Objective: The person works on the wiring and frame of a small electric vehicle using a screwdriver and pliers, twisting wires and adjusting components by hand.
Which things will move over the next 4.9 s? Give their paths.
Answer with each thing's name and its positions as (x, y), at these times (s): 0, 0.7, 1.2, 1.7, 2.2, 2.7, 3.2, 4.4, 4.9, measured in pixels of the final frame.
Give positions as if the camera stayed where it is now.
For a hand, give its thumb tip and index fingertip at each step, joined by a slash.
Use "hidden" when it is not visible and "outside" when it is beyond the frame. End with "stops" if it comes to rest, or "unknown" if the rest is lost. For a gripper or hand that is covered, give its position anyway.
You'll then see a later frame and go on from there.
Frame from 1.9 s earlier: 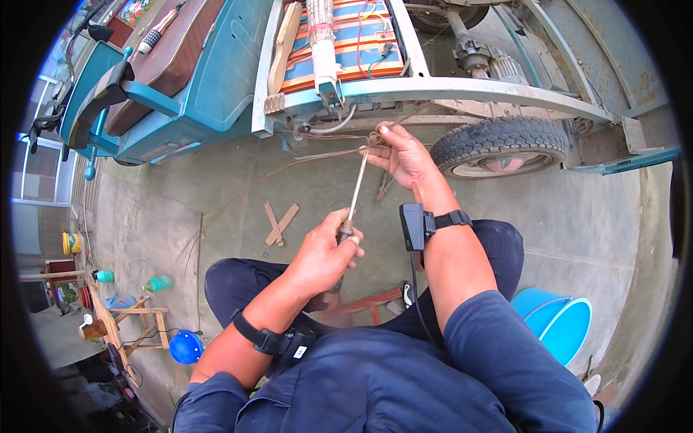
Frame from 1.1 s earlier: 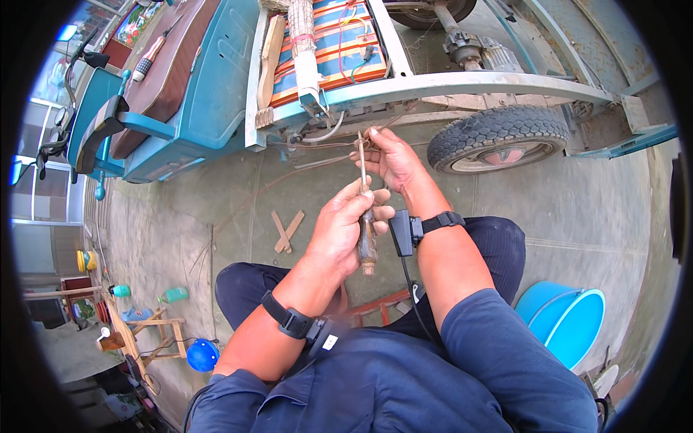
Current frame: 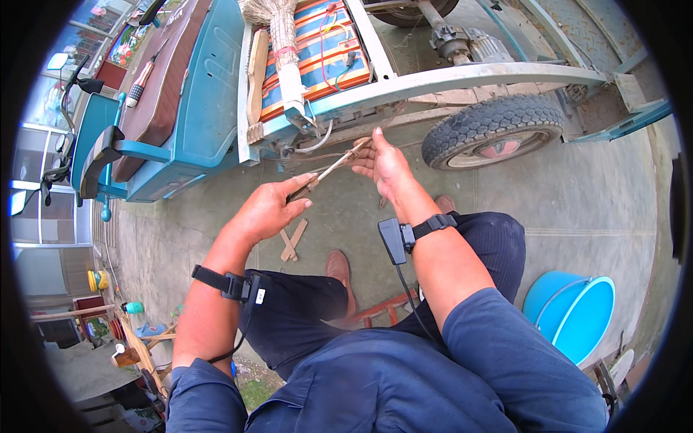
screwdriver with dark brown handle: (314, 183) (311, 158) (306, 131) (323, 111) (374, 125) (387, 130) (397, 134) (413, 124) (410, 125)
rusty metal wire: (360, 145) (361, 149) (356, 148) (356, 151) (356, 155) (313, 159) (361, 161) (372, 159) (370, 153)
left hand: (309, 205)/(313, 175) (283, 176)/(304, 149) (281, 112)/(260, 107) (314, 65)/(292, 58) (414, 71)/(405, 52) (446, 92)/(445, 72) (433, 130)/(445, 97) (360, 162)/(370, 162) (358, 157)/(367, 158)
right hand: (378, 128)/(356, 143) (377, 132)/(358, 146) (376, 129)/(358, 142) (372, 132)/(357, 145) (372, 135)/(358, 148) (373, 141)/(367, 134) (394, 136)/(369, 146) (419, 120)/(461, 104) (422, 130)/(430, 105)

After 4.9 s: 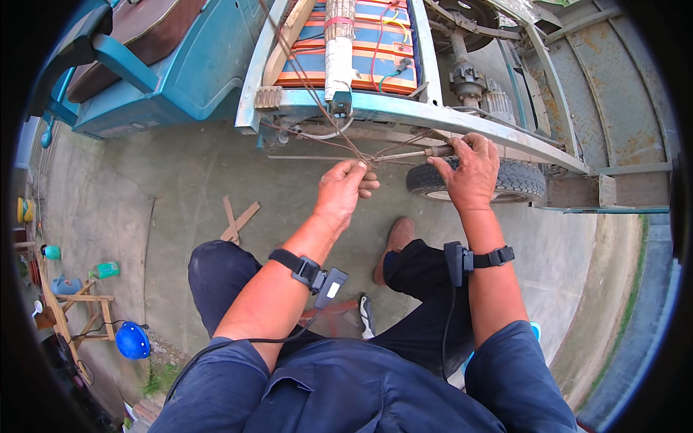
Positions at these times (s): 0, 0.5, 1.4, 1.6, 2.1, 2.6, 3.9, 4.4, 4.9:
screwdriver with dark brown handle: (427, 153) (414, 153) (349, 186) (347, 187) (339, 190) (308, 171) hidden (424, 175) (386, 121)
rusty metal wire: (367, 161) (375, 152) (369, 144) (369, 144) (372, 137) (370, 148) (362, 162) (383, 145) (378, 144)
left hand: (362, 164)/(369, 168) (365, 156)/(367, 163) (328, 192)/(324, 193) (333, 198)/(335, 207) (334, 203)/(329, 219) (300, 180)/(277, 191) (479, 173)/(483, 160) (464, 235)/(469, 216) (403, 117)/(382, 95)
right hand: (436, 162)/(453, 143) (414, 158)/(421, 146) (345, 182)/(341, 199) (341, 187)/(335, 200) (389, 141)/(393, 128) (378, 156)/(392, 159) (372, 161)/(378, 161) (387, 152)/(392, 144) (380, 150)/(380, 148)

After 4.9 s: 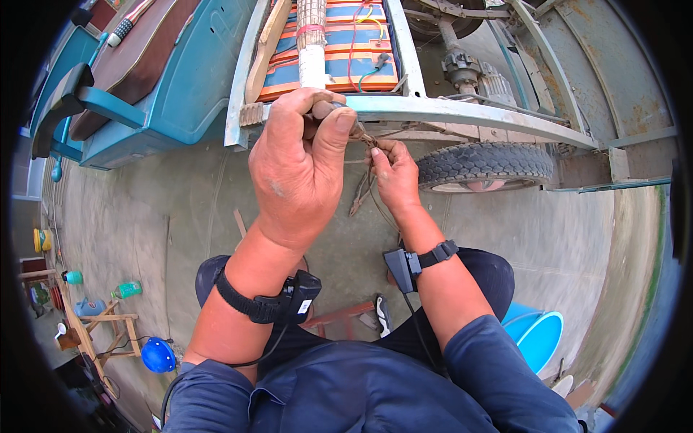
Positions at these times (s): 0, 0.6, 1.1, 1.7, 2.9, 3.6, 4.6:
screwdriver with dark brown handle: (344, 123) (474, 74) (428, 158) (418, 84) (426, 144) (426, 138) (423, 144)
rusty metal wire: (371, 144) (376, 213) (375, 146) (385, 216) (371, 149) (364, 143) (370, 151)
left hand: (361, 116)/(338, 98) (481, 109)/(466, 94) (488, 181)/(481, 174) (427, 96)/(415, 81) (472, 156)/(471, 141) (404, 141)/(414, 127) (369, 160)/(372, 159)
right hand: (373, 150)/(374, 148) (371, 144)/(370, 144) (388, 140)/(372, 153) (374, 146)/(376, 147) (402, 141)/(367, 153) (443, 145)/(450, 126) (440, 138)/(444, 141)

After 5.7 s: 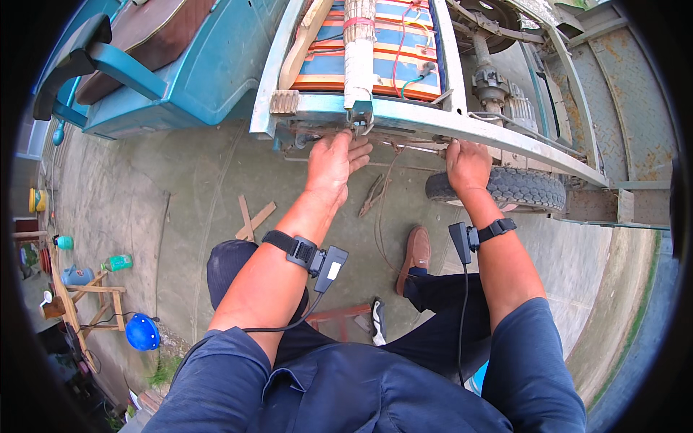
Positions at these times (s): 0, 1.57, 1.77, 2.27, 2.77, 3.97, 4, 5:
left hand: (346, 130)/(355, 133) (305, 130)/(320, 130) (305, 130)/(312, 131) (302, 135)/(312, 134) (287, 129)/(265, 126) (281, 138)/(277, 128) (279, 137)/(276, 127) (303, 159)/(303, 160)

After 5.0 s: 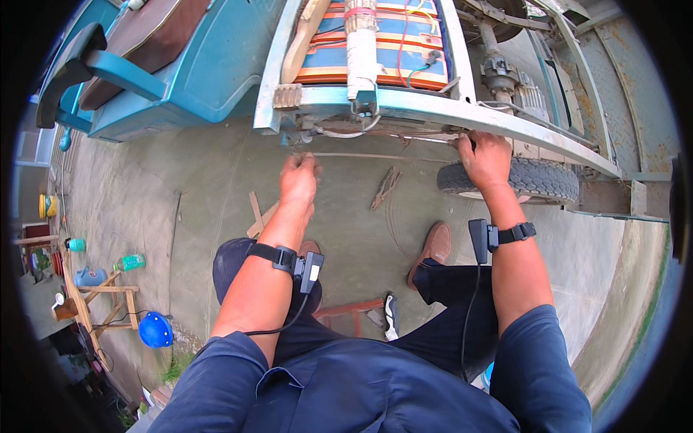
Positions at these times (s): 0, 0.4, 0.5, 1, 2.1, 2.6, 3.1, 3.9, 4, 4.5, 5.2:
left hand: (312, 154)/(311, 154) (382, 165)/(380, 165) (403, 153)/(399, 154) (407, 133)/(413, 136) (419, 128)/(433, 129) (420, 137)/(433, 127) (426, 145)/(432, 127) (424, 138)/(427, 130) (425, 139)/(428, 132) (424, 140)/(428, 132) (419, 143)/(421, 136)
right hand: (462, 136)/(470, 141) (462, 138)/(472, 146) (465, 138)/(473, 145) (467, 149)/(473, 140) (472, 162)/(485, 148) (468, 165)/(481, 158) (472, 142)/(473, 144) (460, 136)/(466, 132) (454, 139)/(466, 134) (448, 140)/(466, 136) (446, 148)/(465, 142)

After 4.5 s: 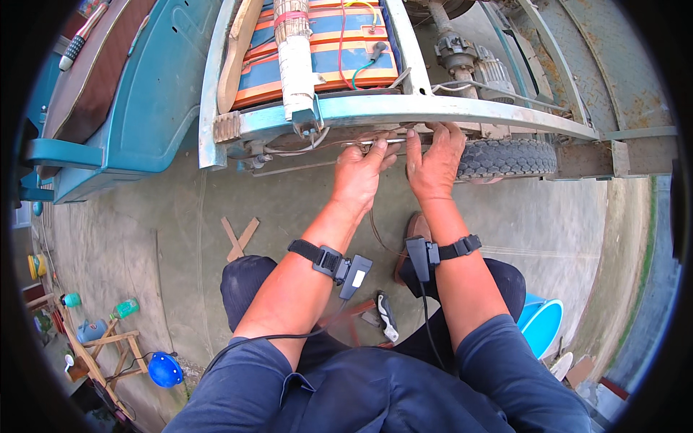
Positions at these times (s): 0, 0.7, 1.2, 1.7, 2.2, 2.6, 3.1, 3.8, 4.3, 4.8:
screwdriver with dark brown handle: (408, 140) (404, 142) (384, 152) (360, 169) (335, 184) (326, 180) (297, 174) (292, 170) (284, 169) (285, 160)
rusty metal wire: (364, 148) (366, 148) (362, 147) (358, 145) (355, 153) (357, 143) (351, 142) stops
left hand: (384, 140)/(387, 130) (379, 143)/(381, 135) (372, 152)/(367, 140) (363, 161)/(353, 149) (336, 207)/(328, 185) (320, 201)/(314, 185) (275, 204)/(266, 188) (259, 208)/(246, 187) (246, 188)/(242, 179) (237, 179)/(221, 172)
right hand: (410, 135)/(429, 126) (409, 142)/(429, 131) (387, 145)/(391, 140) (362, 164)/(346, 174) (342, 179)/(326, 187) (346, 150)/(348, 164) (348, 150)/(345, 162) (355, 147)/(352, 160) (357, 128)/(346, 140) (360, 129)/(348, 137)

